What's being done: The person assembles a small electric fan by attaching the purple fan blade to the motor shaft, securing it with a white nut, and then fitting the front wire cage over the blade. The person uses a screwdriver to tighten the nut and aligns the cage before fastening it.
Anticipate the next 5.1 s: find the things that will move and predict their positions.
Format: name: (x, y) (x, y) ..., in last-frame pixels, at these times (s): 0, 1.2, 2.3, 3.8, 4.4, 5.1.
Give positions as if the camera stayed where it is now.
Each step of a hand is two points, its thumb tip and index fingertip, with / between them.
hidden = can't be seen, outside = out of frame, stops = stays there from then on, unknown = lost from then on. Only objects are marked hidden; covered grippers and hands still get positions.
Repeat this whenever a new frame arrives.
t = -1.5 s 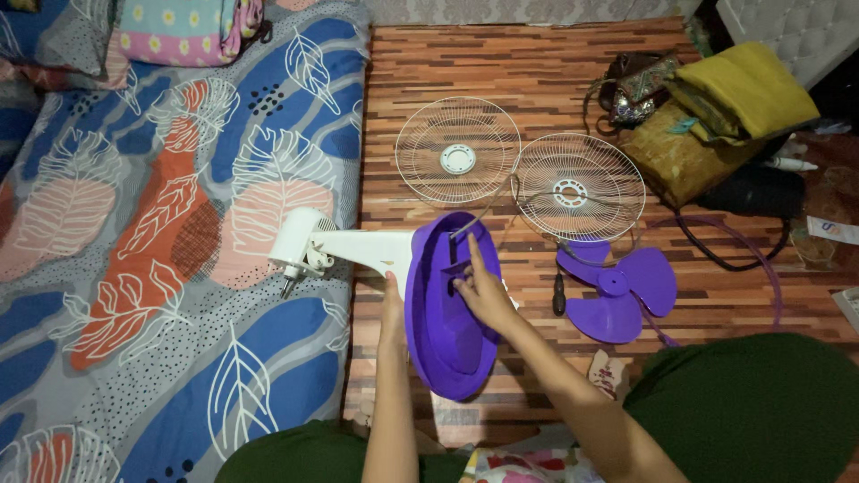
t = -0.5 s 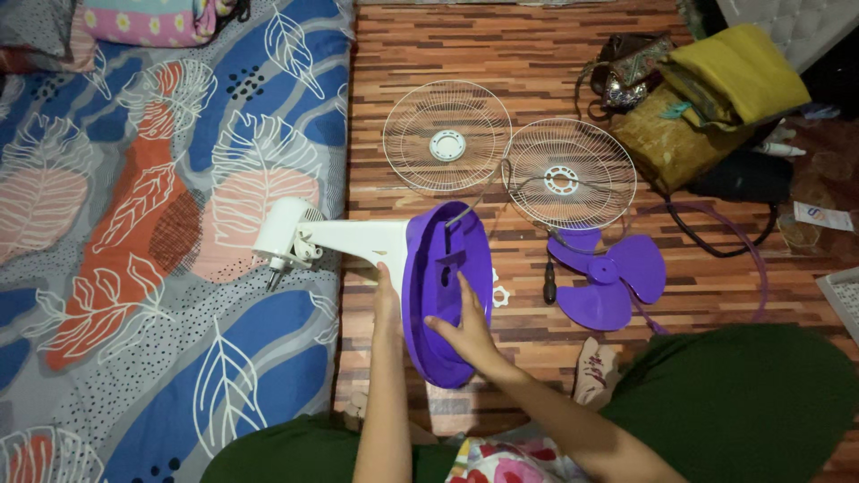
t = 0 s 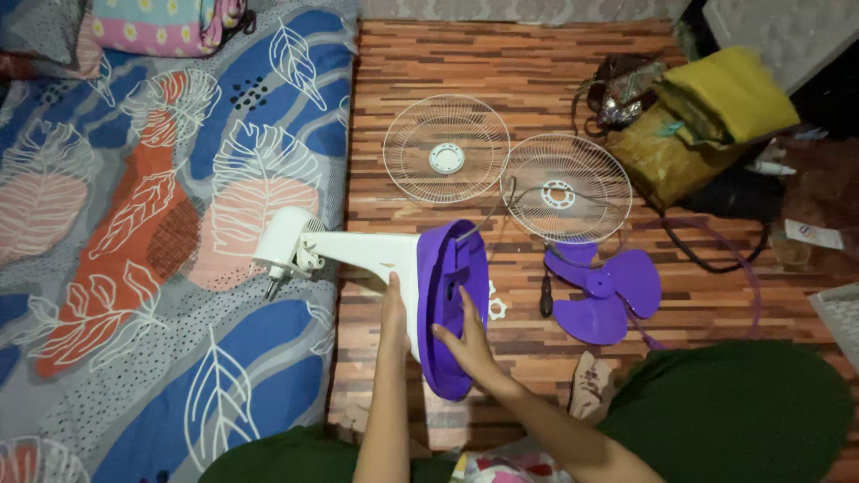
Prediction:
purple oval fan base: (451, 309) (458, 302) (466, 294) (457, 301) stops
left hand: (392, 276)/(409, 274) (404, 267)/(410, 269) (403, 267)/(414, 275) (414, 266)/(416, 276) stops
right hand: (434, 328)/(463, 286) (447, 316)/(466, 283) (454, 305)/(472, 278) (445, 310)/(462, 282) stops

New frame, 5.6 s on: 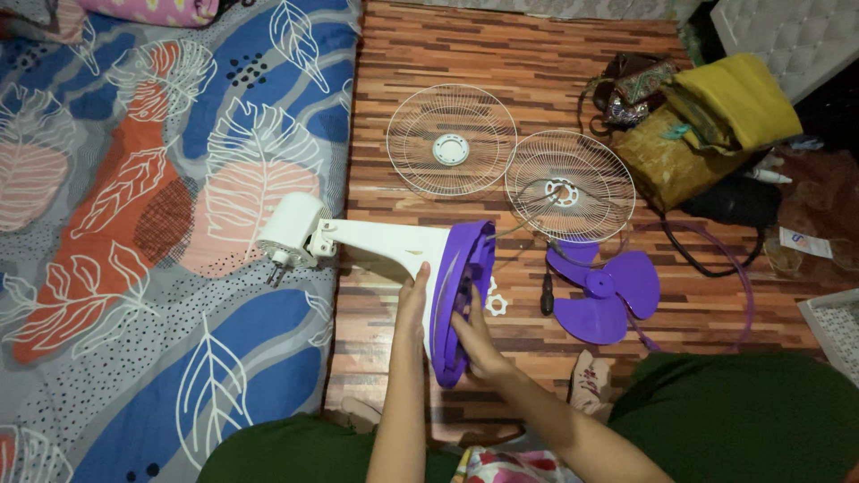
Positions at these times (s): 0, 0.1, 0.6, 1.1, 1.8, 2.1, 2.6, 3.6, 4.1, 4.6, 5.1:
white fan stand with motor: (360, 235) (360, 235) (361, 237) (358, 235) (356, 230) (356, 222) (358, 219) (363, 214) (363, 210) (360, 216) (359, 220)
purple oval fan base: (462, 302) (462, 302) (459, 299) (456, 298) (452, 291) (447, 277) (446, 277) (445, 280) (438, 278) (422, 278) (428, 281)
white plastic lobed nut: hidden hidden (484, 280) (484, 280) (484, 280) (484, 280) (484, 280) (484, 280) (507, 285) (506, 236) (458, 270)
left hand: (425, 265)/(422, 272) (425, 265)/(422, 274) (423, 262)/(426, 269) (421, 264)/(424, 271) (423, 265)/(417, 264) (413, 262)/(426, 259) (414, 262)/(434, 262) (413, 263)/(429, 262) (405, 267)/(425, 266) (392, 267)/(415, 264) (389, 274)/(413, 270)
right hand: (449, 309)/(470, 281) (450, 311)/(470, 280) (443, 300)/(465, 276) (445, 305)/(462, 281) (441, 300)/(453, 277) (449, 275)/(449, 264) (505, 297)/(500, 291) (480, 275)/(488, 284) (501, 297)/(506, 295) (502, 252)/(505, 246) (456, 291)/(461, 278)

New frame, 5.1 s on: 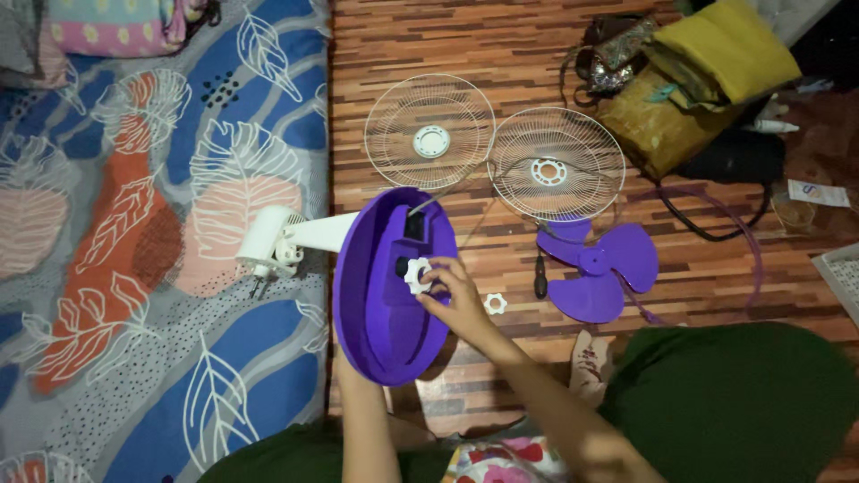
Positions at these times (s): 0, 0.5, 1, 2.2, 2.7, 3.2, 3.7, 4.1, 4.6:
white plastic lobed nut: (417, 275) (403, 272) (401, 269) (410, 271) (406, 270) (403, 274) (405, 271) (403, 270) (400, 276)
right hand: (419, 297)/(424, 282) (407, 293)/(398, 251) (404, 288)/(392, 252) (417, 254)/(417, 268) (427, 284)/(417, 275) (418, 284)/(396, 273) (435, 281)/(419, 266) (422, 302)/(400, 289) (402, 295)/(392, 261)

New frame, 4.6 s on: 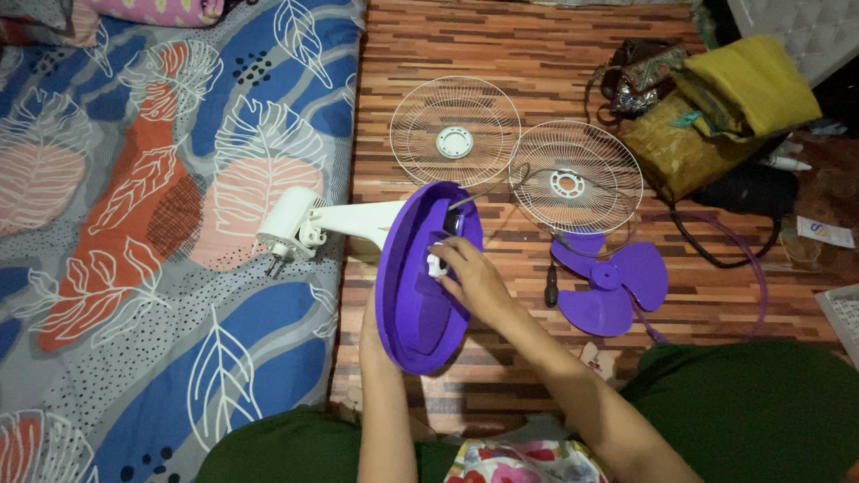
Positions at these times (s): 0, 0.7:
right hand: (436, 281)/(431, 246) (441, 293)/(424, 263)

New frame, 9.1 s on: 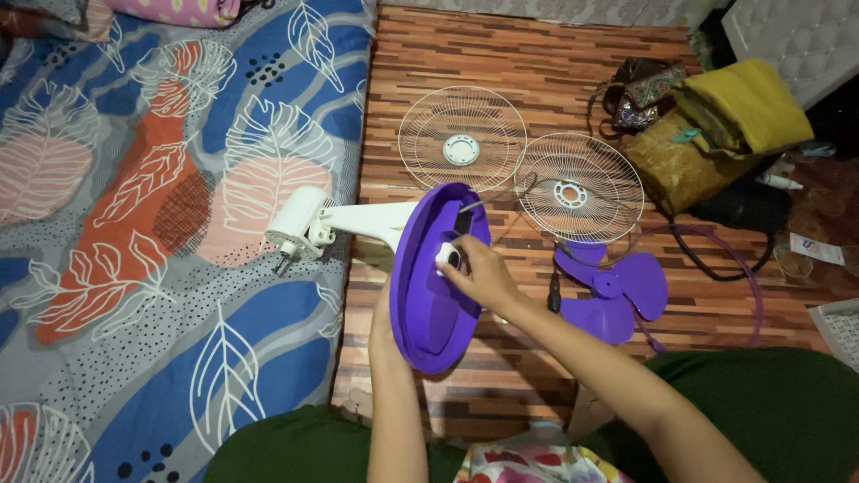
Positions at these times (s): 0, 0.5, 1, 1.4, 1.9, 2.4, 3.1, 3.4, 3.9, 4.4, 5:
white fan stand with motor: hidden (359, 219) (360, 221) (359, 221) (360, 222) (360, 219) (361, 222) (362, 222) (359, 222) (364, 232) (372, 250)
purple oval fan base: hidden (441, 277) (441, 280) (443, 279) (445, 281) (444, 279) (445, 281) (447, 283) (443, 283) (453, 297) (459, 317)
white plastic lobed nut: (447, 258) (446, 260) (447, 263) (448, 260) (452, 261) (450, 260) (449, 264) (451, 264) (449, 264) (457, 279) hidden
right hand: (439, 265)/(454, 249) (455, 276)/(441, 256) (450, 281)/(447, 253) (443, 275)/(452, 247) (445, 272)/(458, 246) (451, 279)/(447, 255) (447, 277)/(455, 251) (448, 276)/(457, 249) (444, 276)/(454, 249) (471, 265)/(472, 260) (480, 274)/(482, 267)

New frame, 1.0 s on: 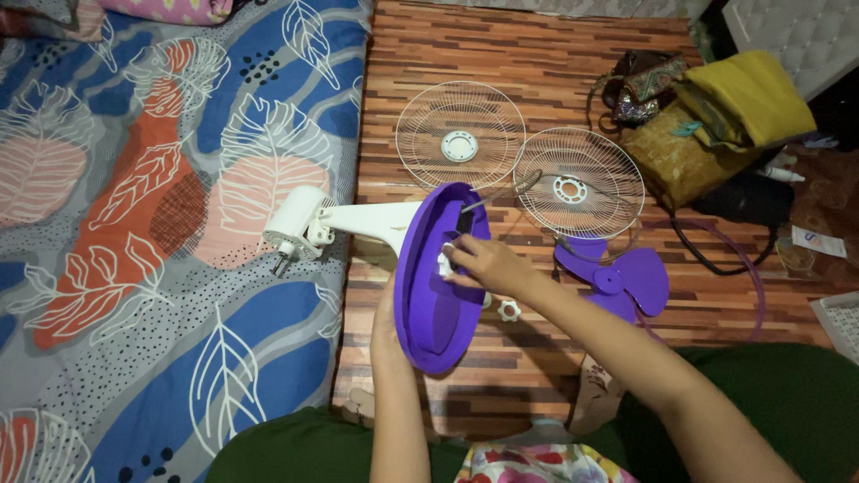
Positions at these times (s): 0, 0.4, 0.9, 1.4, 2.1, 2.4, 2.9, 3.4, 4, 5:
white fan stand with motor: (358, 219) (358, 218) (359, 220) (359, 217) (360, 220) (360, 220) (358, 220) (363, 230) (371, 247) (377, 246)
purple oval fan base: (442, 278) (443, 278) (445, 279) (445, 277) (445, 279) (447, 281) (443, 281) (453, 295) (459, 315) (467, 297)
white plastic lobed nut: (447, 262) (449, 259) (452, 259) (450, 258) (449, 262) (451, 262) (450, 262) (457, 277) hidden hidden
left hand: (404, 265)/(421, 263) (405, 265)/(422, 264) (409, 260)/(428, 257) (408, 263)/(426, 259) (410, 263)/(425, 259) (412, 263)/(428, 262) (411, 268)/(427, 267) (411, 275)/(432, 278) (391, 259)/(405, 266) (358, 229)/(363, 228)
right hand: (450, 280)/(447, 252) (444, 273)/(452, 245) (445, 271)/(458, 244) (452, 278)/(447, 253) (447, 276)/(456, 249) (448, 274)/(457, 248) (445, 275)/(455, 247) (471, 263)/(472, 258) (481, 271)/(482, 264) (482, 270)/(490, 262)

